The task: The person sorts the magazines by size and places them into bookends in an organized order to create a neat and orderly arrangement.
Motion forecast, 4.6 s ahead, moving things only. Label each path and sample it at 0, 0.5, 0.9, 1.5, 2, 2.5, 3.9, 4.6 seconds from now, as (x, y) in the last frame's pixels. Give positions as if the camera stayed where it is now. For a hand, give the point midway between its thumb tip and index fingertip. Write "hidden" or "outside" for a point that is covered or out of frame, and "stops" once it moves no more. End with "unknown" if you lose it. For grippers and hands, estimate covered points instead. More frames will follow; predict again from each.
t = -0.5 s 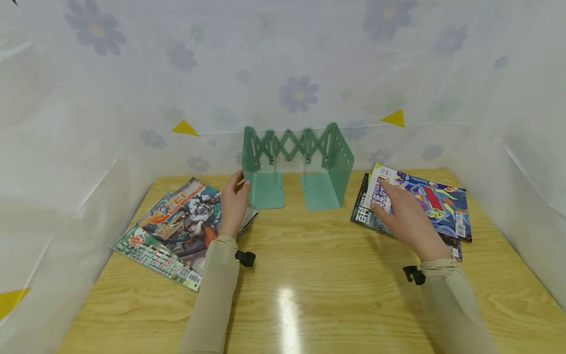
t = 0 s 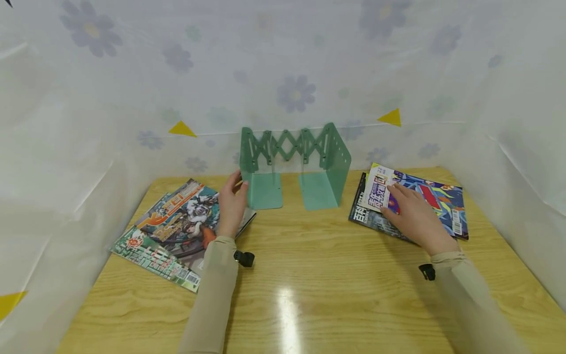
colorful blue magazine with yellow back cover: (418, 201) (418, 201) (418, 201) (416, 199) (417, 198) (416, 197) (418, 192) (409, 187)
right hand: (387, 199) (391, 204) (391, 206) (393, 209) (394, 207) (398, 211) (412, 200) (415, 194)

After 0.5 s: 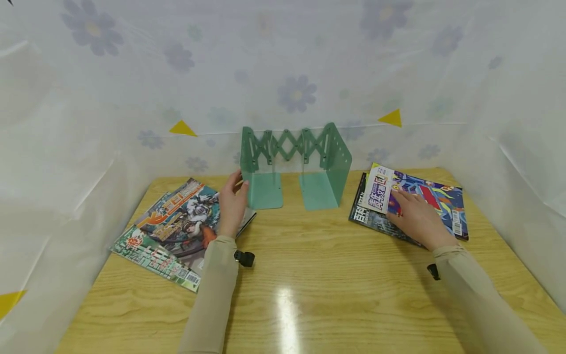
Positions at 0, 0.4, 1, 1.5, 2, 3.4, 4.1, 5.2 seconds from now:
colorful blue magazine with yellow back cover: (417, 201) (417, 201) (417, 200) (417, 198) (417, 197) (419, 192) (410, 187) (405, 169)
right hand: (391, 205) (391, 207) (393, 210) (394, 208) (399, 211) (412, 200) (415, 194) (416, 185)

